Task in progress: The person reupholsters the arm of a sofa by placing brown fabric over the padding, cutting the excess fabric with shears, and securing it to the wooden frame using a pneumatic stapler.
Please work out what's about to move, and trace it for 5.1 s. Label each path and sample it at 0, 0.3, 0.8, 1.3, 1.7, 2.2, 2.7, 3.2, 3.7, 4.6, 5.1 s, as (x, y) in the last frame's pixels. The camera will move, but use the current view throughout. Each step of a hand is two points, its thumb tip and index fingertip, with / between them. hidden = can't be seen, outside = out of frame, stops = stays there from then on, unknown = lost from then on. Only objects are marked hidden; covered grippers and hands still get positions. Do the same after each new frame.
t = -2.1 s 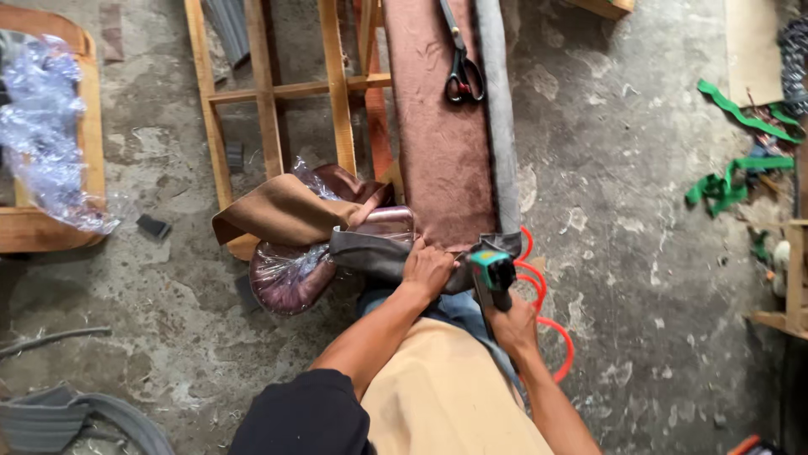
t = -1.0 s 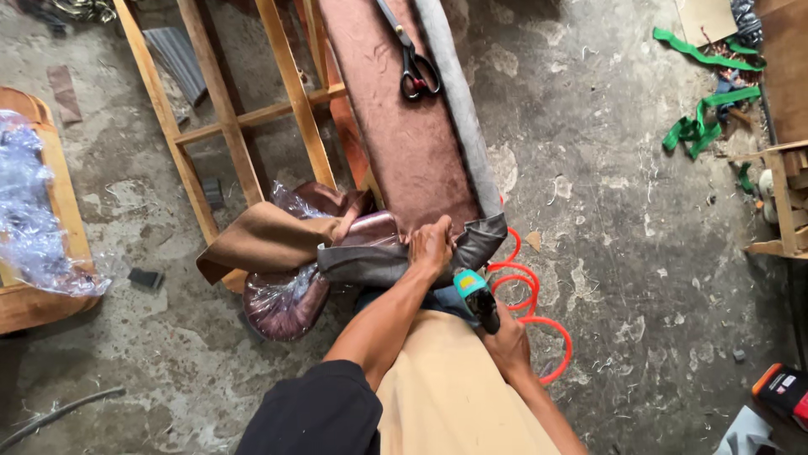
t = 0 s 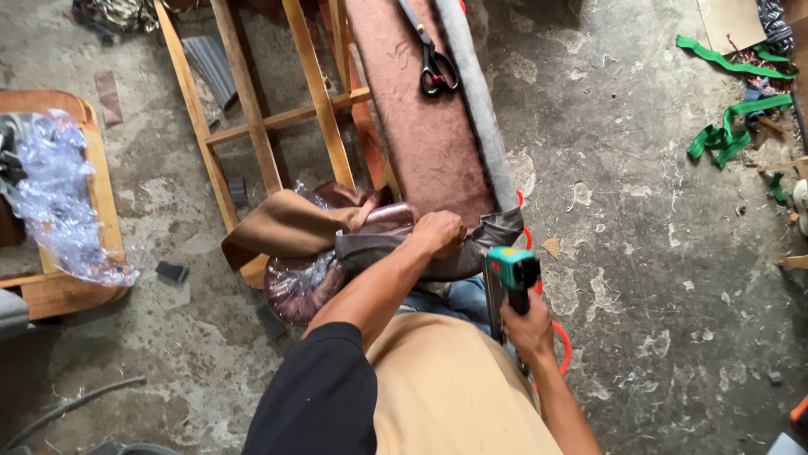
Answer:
teal pneumatic stapler: (511, 278) (480, 291) (472, 268) (533, 286) (485, 283) (505, 283) (506, 287) (480, 271) (479, 259) (508, 257) (540, 144)
orange coiled air hose: (559, 335) (532, 302) (529, 296) (558, 368) (533, 300) (545, 303) (545, 305) (534, 293) (533, 291) (582, 275) (562, 77)
dark gray leather panel: (381, 249) (382, 249) (380, 251) (390, 252) (379, 255) (388, 251) (394, 259) (389, 253) (390, 252) (430, 260) (416, 250)
left hand: (458, 243)/(453, 243) (462, 236)/(459, 237) (475, 228)/(475, 228) (468, 236)/(462, 236) (445, 241)/(443, 238) (465, 239)/(452, 235) (456, 239)/(456, 240) (452, 232)/(451, 235) (450, 228)/(456, 227) (395, 256)/(393, 241) (333, 244)/(321, 239)
right hand: (503, 305)/(509, 302) (482, 318)/(488, 301) (471, 293)/(474, 282) (521, 314)/(523, 314) (488, 313)/(491, 292) (502, 316)/(507, 306) (504, 318)/(508, 308) (484, 299)/(487, 277) (481, 288)/(485, 278) (520, 286)/(525, 267) (569, 166)/(564, 144)

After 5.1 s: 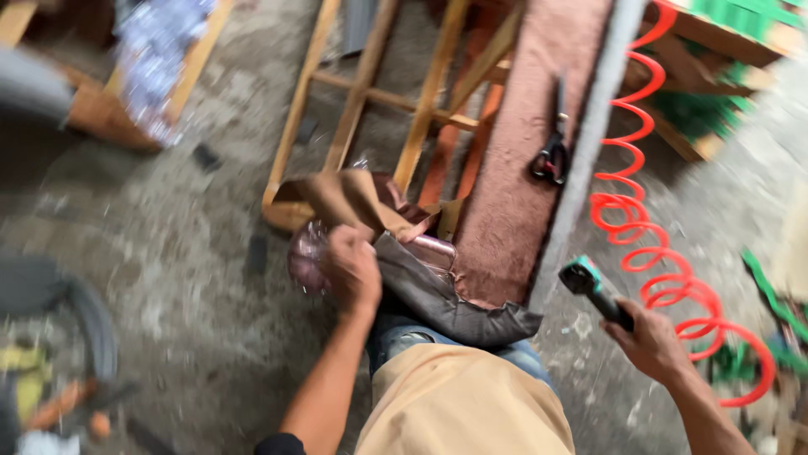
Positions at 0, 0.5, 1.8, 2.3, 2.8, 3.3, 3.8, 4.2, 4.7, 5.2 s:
teal pneumatic stapler: (591, 288) (551, 103) (560, 62) stops
brown velvet fabric strip: (350, 201) (350, 201) (336, 218) (401, 247) (424, 264) (432, 259) (413, 238) (405, 241) stops
orange coiled air hose: (644, 246) (626, 83) stops
dark gray leather panel: (432, 300) (448, 296) (457, 283) hidden hidden hidden hidden hidden hidden hidden
left hand: (368, 243)/(362, 233) (423, 303)/(408, 292) (406, 266)/(406, 261) (426, 261)/(415, 249) (471, 297)/(454, 304) (487, 300)/(486, 306) (496, 230)/(470, 220) (492, 229)/(463, 221) (502, 227)/(476, 215) (514, 230)/(489, 215)
right hand: (602, 324)/(610, 303) (559, 134)/(563, 113) (515, 235)/(514, 227) (487, 258)/(489, 257) (511, 243)/(498, 261) (540, 258)/(541, 257) (524, 242)/(546, 252) (533, 239)/(544, 250) (539, 234)/(535, 243) (536, 240)/(548, 237)

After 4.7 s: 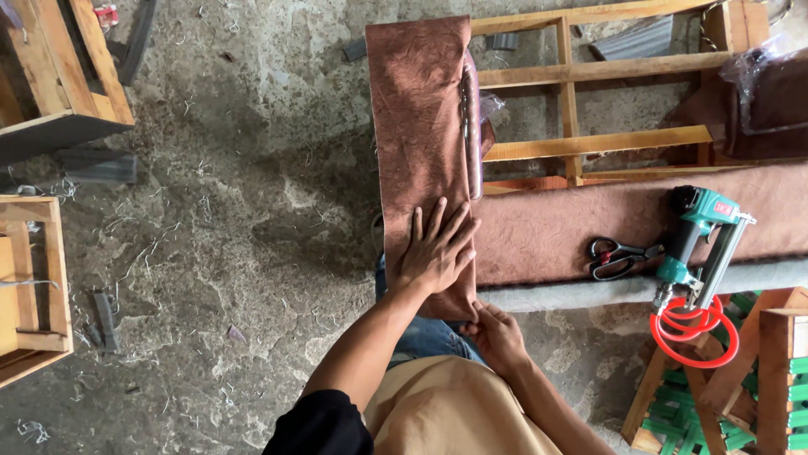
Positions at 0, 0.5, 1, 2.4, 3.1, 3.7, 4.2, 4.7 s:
brown velvet fabric strip: (422, 158) (421, 156) (421, 153) (425, 148) (424, 146) (423, 137) (425, 145) (419, 141)
left hand: (473, 253)/(476, 219) (474, 267)/(481, 232) (472, 266)/(480, 234) (446, 277)/(461, 258) (463, 240)/(468, 232) (454, 250)/(461, 244) (464, 272)/(478, 244) (459, 273)/(474, 242)
right hand: (479, 303)/(468, 304) (472, 300)/(481, 316) (477, 293)/(479, 309) (474, 264)/(469, 269) (467, 268)/(477, 262) (469, 267)/(475, 266) (469, 266)/(474, 268) (469, 271)/(472, 262)

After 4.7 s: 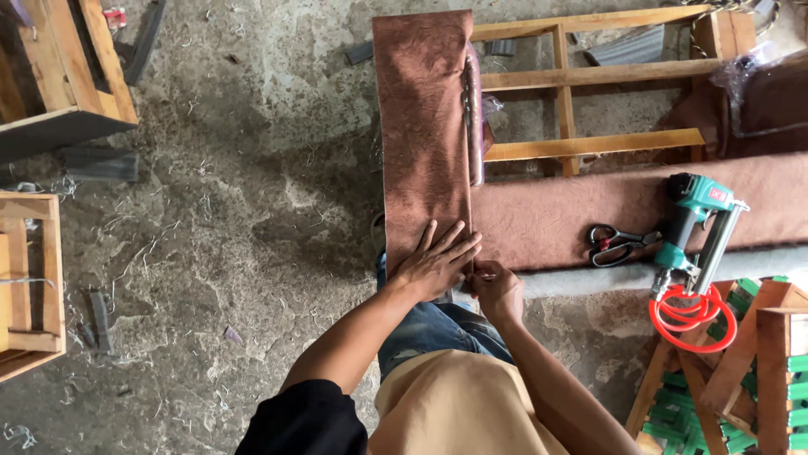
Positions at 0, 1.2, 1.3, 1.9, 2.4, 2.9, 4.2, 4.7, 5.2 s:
teal pneumatic stapler: (697, 226) hidden hidden (564, 266) (545, 254) (603, 267) (543, 144) (562, 166) (552, 232)
brown velvet fabric strip: (425, 144) (535, 188) (480, 184) (491, 122) (489, 127) (496, 119) (486, 143) (492, 132) (491, 132)
orange coiled air hose: (692, 317) hidden hidden (634, 292) (580, 276) (660, 283) (654, 253) (672, 263) (660, 320)
left hand: (462, 277)/(477, 246) (458, 304)/(464, 244) (466, 308)/(473, 247) (509, 297)/(525, 231) (512, 295)/(527, 231) (524, 296)/(534, 232) (517, 216)/(512, 187) (529, 225)/(517, 193) (529, 228)/(512, 194)

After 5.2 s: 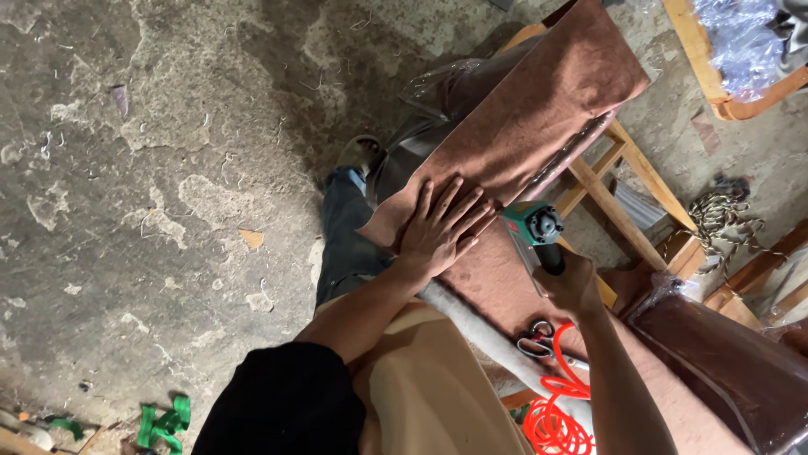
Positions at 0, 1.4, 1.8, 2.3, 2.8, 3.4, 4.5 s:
teal pneumatic stapler: (535, 238) (647, 350) (653, 372) (663, 371) stops
black-handled shears: (555, 351) (555, 351) (555, 351) (568, 372) (522, 362) (438, 320) (414, 317)
brown velvet fabric strip: (511, 135) (496, 108) (477, 124) (485, 146) (493, 158) (491, 122) (509, 116)
orange coiled air hose: (558, 404) (539, 386) (611, 439) (595, 429) stops
left hand: (477, 241)/(487, 202) (381, 203)/(383, 200) (354, 209)/(356, 205) (389, 241)/(374, 231) (397, 237)/(392, 240) (373, 202)/(357, 171) (390, 192)/(375, 201)
right hand: (539, 266)/(543, 271) (621, 352)/(619, 367) (630, 373)/(668, 390) (542, 311)/(530, 332) (498, 326)/(501, 333) (410, 347)/(412, 338) (400, 341)/(398, 343)

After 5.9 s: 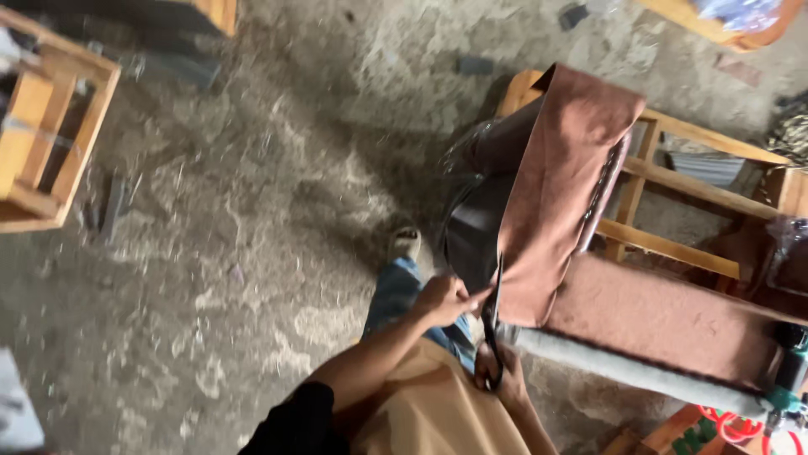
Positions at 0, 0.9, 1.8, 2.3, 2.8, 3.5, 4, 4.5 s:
black-handled shears: (492, 311) (441, 254) (457, 214) (444, 195) (452, 164) (460, 176) (520, 184) (514, 157)
brown velvet fabric strip: (558, 196) (508, 166) (505, 173) (499, 160) (493, 129) (493, 132) (490, 144) (503, 140)
left hand: (479, 297)/(465, 307) (389, 251)/(383, 251) (366, 232)/(354, 233) (487, 107)/(460, 96) (479, 90)/(468, 102) (473, 80)/(470, 85) (470, 88)/(466, 99) (471, 95)/(464, 106)
right hand: (486, 347)/(481, 361) (427, 268)/(423, 289) (445, 219)/(441, 231) (429, 202)/(422, 220) (437, 176)/(427, 193) (445, 193)/(435, 210) (529, 204)/(528, 218) (512, 174)/(517, 187)

